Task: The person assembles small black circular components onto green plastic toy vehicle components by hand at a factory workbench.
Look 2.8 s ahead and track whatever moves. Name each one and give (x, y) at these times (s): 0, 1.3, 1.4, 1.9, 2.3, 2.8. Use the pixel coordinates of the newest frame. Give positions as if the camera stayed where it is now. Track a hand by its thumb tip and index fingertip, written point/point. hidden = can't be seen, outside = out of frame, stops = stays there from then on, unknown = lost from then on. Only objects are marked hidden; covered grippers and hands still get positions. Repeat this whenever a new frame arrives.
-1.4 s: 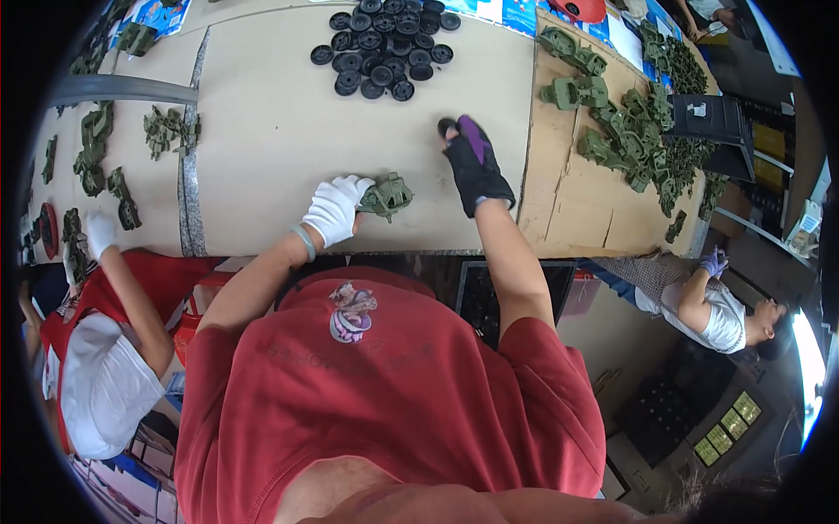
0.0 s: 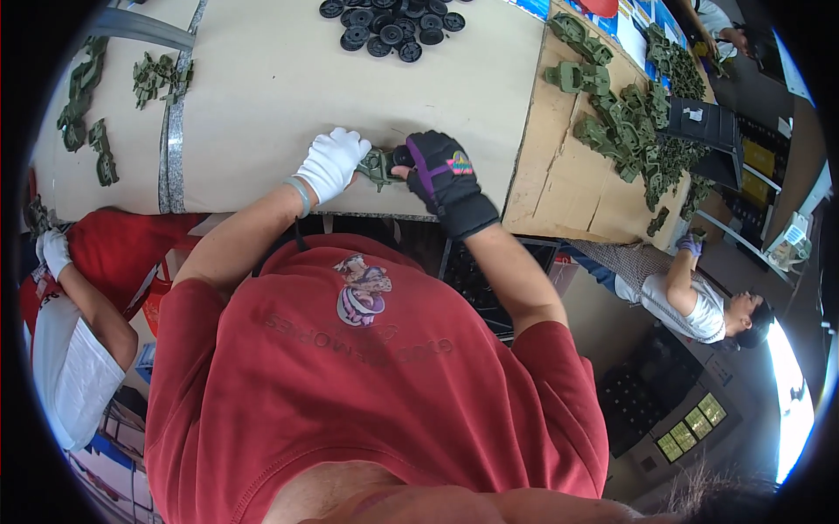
green plastic toy vehicle body: (376, 165) (372, 177) (362, 165) (364, 149) stops
black plastic toy wheel: (402, 157) (371, 178) (372, 198) stops
black plastic toy wheel: hidden hidden hidden (416, 93) (384, 137) (389, 132)
left hand: (351, 172)/(357, 151) (352, 166)/(359, 153) (342, 133)/(366, 116) (379, 171)/(339, 126) (378, 172)/(348, 124) (377, 176)/(349, 126)
right hand: (398, 174)/(409, 157) (388, 154)/(399, 148) (393, 120)/(407, 117) (421, 88)/(423, 91) (394, 131)/(391, 129) (396, 128)/(394, 123)

